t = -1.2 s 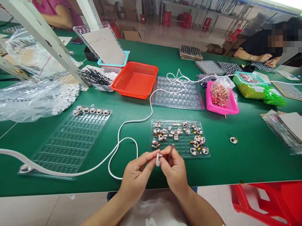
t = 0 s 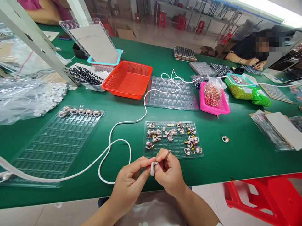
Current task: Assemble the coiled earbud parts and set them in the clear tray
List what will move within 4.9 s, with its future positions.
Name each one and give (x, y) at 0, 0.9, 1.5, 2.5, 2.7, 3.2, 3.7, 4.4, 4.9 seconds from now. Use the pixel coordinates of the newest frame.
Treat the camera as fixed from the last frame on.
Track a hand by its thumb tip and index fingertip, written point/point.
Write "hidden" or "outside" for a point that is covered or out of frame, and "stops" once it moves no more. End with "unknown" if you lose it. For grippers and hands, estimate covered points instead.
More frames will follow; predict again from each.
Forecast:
metal tweezers: (166, 159) (168, 157) (165, 159) (165, 157) (162, 158) (165, 162) (167, 159) (170, 169) (185, 169)
white coiled earbud: (153, 168) (148, 160) (150, 161) (153, 165) (152, 167) (152, 169) (156, 166) (149, 162) (149, 162)
left hand: (153, 167)/(160, 160) (150, 157)/(151, 154) (152, 160)/(151, 156) (154, 164)/(153, 160) (153, 165)/(153, 162) (151, 166)/(153, 165) (154, 166)/(156, 162) (150, 161)/(151, 157) (151, 161)/(151, 159)
right hand: (155, 167)/(159, 165) (160, 161)/(158, 161) (155, 164)/(156, 165) (154, 163)/(156, 165) (154, 164)/(156, 165) (154, 168)/(154, 164) (156, 165)/(158, 161) (167, 169)/(158, 167) (174, 170)/(174, 164)

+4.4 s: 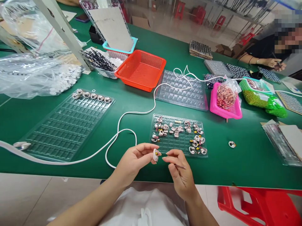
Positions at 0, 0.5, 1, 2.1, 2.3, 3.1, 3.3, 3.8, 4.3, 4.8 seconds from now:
metal tweezers: (176, 164) (193, 167) (185, 166) (176, 187) (191, 167) (209, 148) (193, 140) (189, 143) (182, 147) (175, 156)
white coiled earbud: (156, 155) (156, 155) (156, 156) (156, 155) (154, 153) (163, 152) (163, 153) (160, 155) (163, 165) (163, 169)
small earbud cover piece: hidden hidden hidden hidden hidden hidden hidden hidden (173, 145) (165, 150)
left hand: (157, 154)/(158, 150) (158, 154)/(158, 152) (157, 154)/(158, 152) (159, 154)/(158, 153) (160, 153)/(159, 153) (170, 152)/(167, 153) (168, 154)/(166, 153) (166, 155)/(164, 154) (161, 162)/(166, 160) (159, 166)/(166, 163)
right hand: (172, 165)/(164, 161) (180, 166)/(183, 161) (171, 165)/(173, 160) (167, 176)/(159, 176) (177, 166)/(176, 163) (204, 144)/(200, 142) (188, 137)/(185, 136) (180, 137)/(177, 137) (175, 146)/(173, 145) (168, 154)/(165, 150)

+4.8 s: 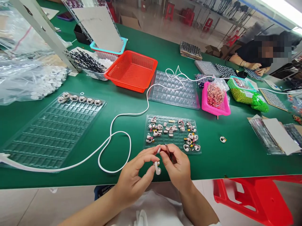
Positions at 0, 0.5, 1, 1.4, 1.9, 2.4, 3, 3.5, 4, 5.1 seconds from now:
metal tweezers: (169, 154) (163, 153) (160, 158) (163, 169) (168, 162) (169, 158) (171, 159) (168, 158) (167, 157) (166, 153)
white coiled earbud: (157, 168) (149, 152) (148, 153) (148, 156) (149, 156) (150, 158) (149, 157) (149, 160) (150, 159) (155, 159)
small earbud cover piece: (159, 150) (156, 147) (156, 152) (159, 156) (156, 156) (156, 154) (156, 159) (153, 159) (152, 158) hidden
left hand: (154, 166)/(160, 162) (152, 151)/(153, 149) (151, 152)/(153, 151) (151, 154)/(153, 152) (151, 154)/(151, 152) (151, 155)/(152, 153) (150, 155)/(151, 153) (153, 156)/(153, 155) (150, 158)/(154, 153) (148, 163)/(158, 151)
right hand: (162, 154)/(159, 150) (159, 153)/(156, 147) (159, 156)/(158, 151) (159, 161)/(160, 159) (159, 160)/(156, 156) (157, 157)/(158, 151) (158, 161)/(158, 158) (155, 160)/(154, 156) (153, 158)/(153, 155) (154, 156)/(150, 156)

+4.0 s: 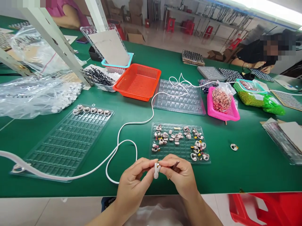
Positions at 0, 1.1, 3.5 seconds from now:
left hand: (156, 168)/(160, 163) (155, 174)/(164, 162) (163, 192)/(164, 155)

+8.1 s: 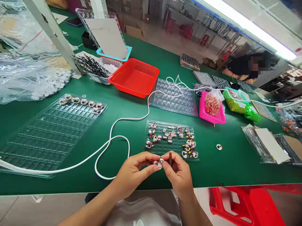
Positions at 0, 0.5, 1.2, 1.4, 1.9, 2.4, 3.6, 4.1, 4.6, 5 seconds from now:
metal tweezers: (170, 160) (168, 160) (164, 167) (164, 168) (162, 171) (166, 166) (167, 170) (167, 171) (167, 170) (169, 167)
left hand: (160, 166)/(162, 160) (160, 165)/(160, 160) (160, 160)/(159, 159) (160, 161)/(158, 159) (159, 161)/(157, 160) (160, 167)/(156, 163) (154, 166)/(158, 166) (154, 166)/(157, 164) (154, 167)/(159, 161) (156, 166)/(160, 161)
right hand: (163, 163)/(161, 162) (164, 161)/(161, 164) (160, 159)/(159, 166) (161, 158)/(159, 165) (160, 160)/(157, 167) (161, 160)/(162, 168) (160, 169)/(155, 166) (157, 168)/(156, 167) (157, 167)/(154, 160) (159, 165)/(157, 161)

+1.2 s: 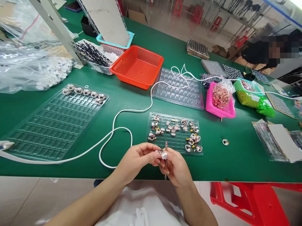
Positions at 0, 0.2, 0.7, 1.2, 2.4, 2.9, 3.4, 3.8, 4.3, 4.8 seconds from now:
left hand: (161, 153)/(161, 151) (161, 154)/(160, 152) (161, 154)/(159, 153) (162, 160)/(158, 155) (156, 158)/(160, 159) (156, 159)/(158, 157) (155, 159)/(160, 154) stops
right hand: (162, 152)/(161, 158) (163, 151)/(161, 158) (162, 153)/(158, 159) (163, 152)/(164, 160) (162, 161)/(157, 158) (159, 160)/(158, 160) (159, 159)/(156, 153) (161, 158)/(159, 154) stops

